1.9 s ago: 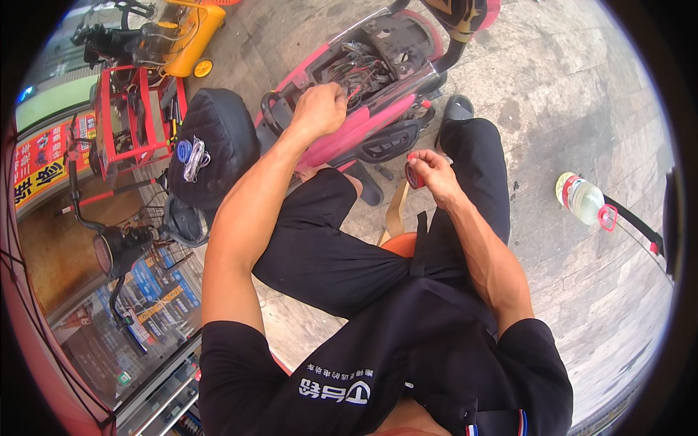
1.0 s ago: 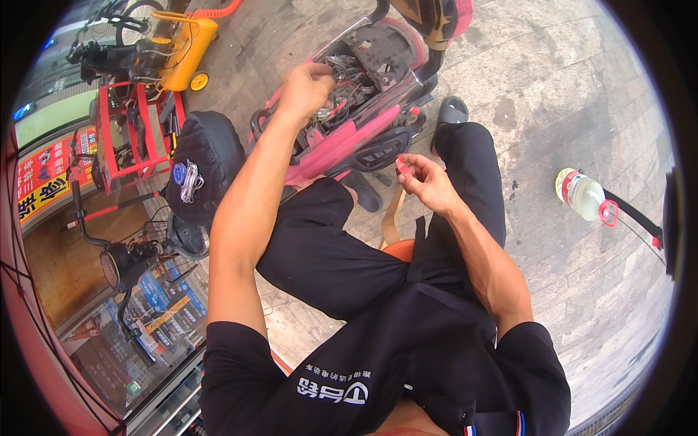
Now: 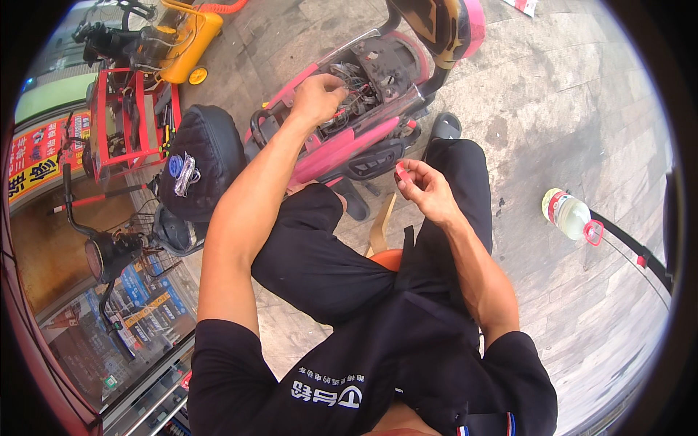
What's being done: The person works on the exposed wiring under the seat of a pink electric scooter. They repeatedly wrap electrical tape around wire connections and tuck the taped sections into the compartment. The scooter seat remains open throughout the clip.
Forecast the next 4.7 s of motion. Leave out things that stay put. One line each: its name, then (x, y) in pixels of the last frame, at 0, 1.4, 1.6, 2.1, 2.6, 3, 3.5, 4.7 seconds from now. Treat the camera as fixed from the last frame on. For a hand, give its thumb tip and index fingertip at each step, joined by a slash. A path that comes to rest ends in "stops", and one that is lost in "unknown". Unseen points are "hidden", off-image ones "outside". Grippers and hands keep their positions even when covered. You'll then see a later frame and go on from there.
red electrical tape roll: (402, 173) (331, 108) (344, 112) (398, 140) (395, 146) (376, 113) (348, 102) (348, 109)
scooter wire bundle: (347, 100) (329, 115) (335, 114) (344, 113) (353, 102) (348, 108) (336, 112) (330, 115)
left hand: (343, 88)/(340, 83) (339, 93)/(342, 95) (343, 96)/(346, 100) (350, 102)/(351, 105) (345, 102)/(346, 100) (342, 103)/(349, 103) (333, 98)/(337, 86) (342, 96)/(337, 99)
right hand: (398, 183)/(397, 166) (327, 114)/(325, 97) (346, 113)/(345, 96) (403, 139)/(402, 121) (398, 146)/(397, 125) (368, 121)/(369, 100) (342, 109)/(360, 84) (339, 109)/(358, 90)

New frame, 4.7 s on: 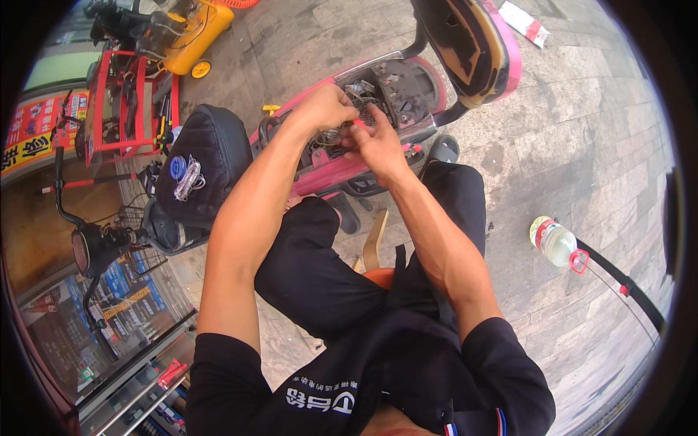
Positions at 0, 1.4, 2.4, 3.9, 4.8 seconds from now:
red electrical tape roll: (359, 128) (353, 123) (354, 126) (377, 101) (377, 100)
scooter wire bundle: (339, 131) (337, 126) (340, 128) (355, 121) (353, 121)
left hand: (354, 113)/(348, 115) (356, 100)/(350, 107) (353, 102)/(352, 104) (356, 91)/(358, 97) (347, 100)/(353, 100)
right hand: (351, 127)/(370, 109) (362, 133)/(354, 112) (377, 134)/(378, 120) (389, 114)/(389, 105) (381, 111)/(382, 107)

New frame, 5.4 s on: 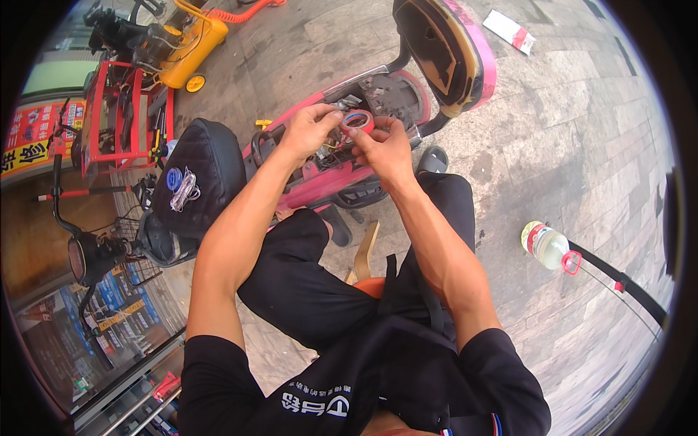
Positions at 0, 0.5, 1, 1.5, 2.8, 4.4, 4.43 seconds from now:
red electrical tape roll: (357, 123) (348, 123) (347, 121) (352, 108) (362, 115) (349, 126) (348, 125)
left hand: (339, 113)/(344, 113) (342, 123)/(338, 110) (336, 124)/(341, 113) (336, 128)/(344, 121) (339, 116)/(343, 117) stops
right hand: (352, 131)/(372, 124) (352, 136)/(364, 122) (350, 137)/(361, 123) (364, 100)/(372, 95) (364, 114)/(359, 98) (344, 135)/(364, 126) (344, 135)/(364, 125)

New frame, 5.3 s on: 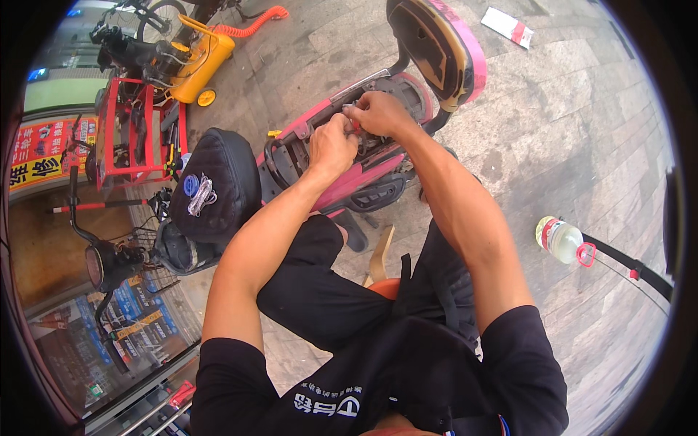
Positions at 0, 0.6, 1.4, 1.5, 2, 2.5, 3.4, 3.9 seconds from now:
red electrical tape roll: (351, 120) (346, 122) (366, 121) (368, 121) (366, 128) (373, 131) (373, 124) (367, 126)
scooter wire bundle: (364, 140) (364, 140) (350, 141) (352, 141) (347, 143) (349, 140) (348, 147) (343, 140)
left hand: (349, 135)/(345, 128) (354, 142)/(348, 142) (346, 130)/(349, 132) (349, 129)/(350, 132) (349, 123)/(353, 129) (360, 122)/(357, 130) (355, 129)/(358, 133) (340, 113)/(347, 118)
right hand: (351, 111)/(361, 111) (349, 114)/(356, 101) (367, 125)/(369, 108) (370, 124)/(373, 108) (367, 135)/(372, 120) (376, 139)/(383, 125) (372, 129)/(390, 116) (363, 137)/(381, 124)

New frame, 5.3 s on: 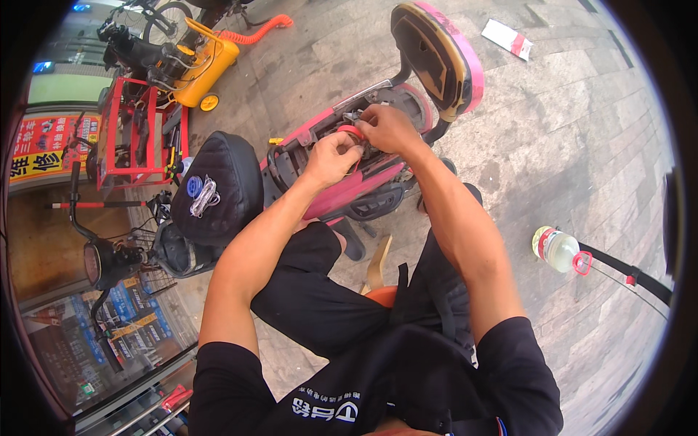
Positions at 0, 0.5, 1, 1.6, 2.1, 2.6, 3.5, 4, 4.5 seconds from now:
red electrical tape roll: (351, 135) (348, 121) (358, 120) (359, 123) (360, 123) (368, 131) (374, 128) (364, 141) (367, 137)
scooter wire bundle: (364, 153) (353, 153) (352, 150) (355, 149) (347, 152) (348, 151) (351, 153) (344, 154) (345, 152)
left hand: (360, 149)/(354, 152) (344, 148)/(343, 153) (346, 135)/(351, 131) (345, 140)/(349, 131) (343, 137)/(341, 136) (349, 135)/(346, 145) (360, 133)/(363, 141) (356, 130)/(352, 135) (349, 128)/(353, 118)
right hand: (360, 124)/(366, 123) (354, 117)/(354, 115) (364, 120)/(364, 111) (359, 123)/(369, 109) (363, 123)/(369, 107) (368, 132)/(374, 121) (372, 130)/(381, 116) (358, 144)/(376, 135) (363, 141)/(379, 135)

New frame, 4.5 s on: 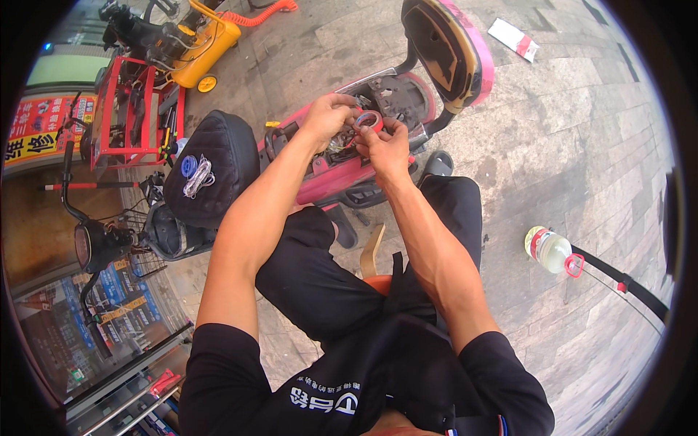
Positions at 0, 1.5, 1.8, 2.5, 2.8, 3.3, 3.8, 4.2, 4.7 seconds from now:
red electrical tape roll: (368, 123) (354, 116) (353, 122) (353, 111) (362, 111) (369, 124) (372, 123) (358, 129) (357, 123)
scooter wire bundle: (345, 137) (365, 135) (370, 137) (361, 140) (356, 140) (349, 140) (350, 141) (342, 148) (346, 146)
left hand: (350, 113)/(355, 104) (360, 133)/(352, 128) (361, 139)/(355, 133) (354, 132)/(352, 129) (347, 126)/(347, 127) (350, 120)/(352, 123) (349, 117)/(354, 115) (346, 120)/(352, 117) (352, 122)/(353, 115)
right hand: (363, 127)/(380, 123) (367, 107)/(369, 106) (361, 109)/(363, 103) (360, 107)/(358, 89) (368, 109)/(358, 95) (367, 120)/(376, 110) (370, 117)/(381, 112) (354, 135)/(373, 125) (359, 137)/(367, 131)

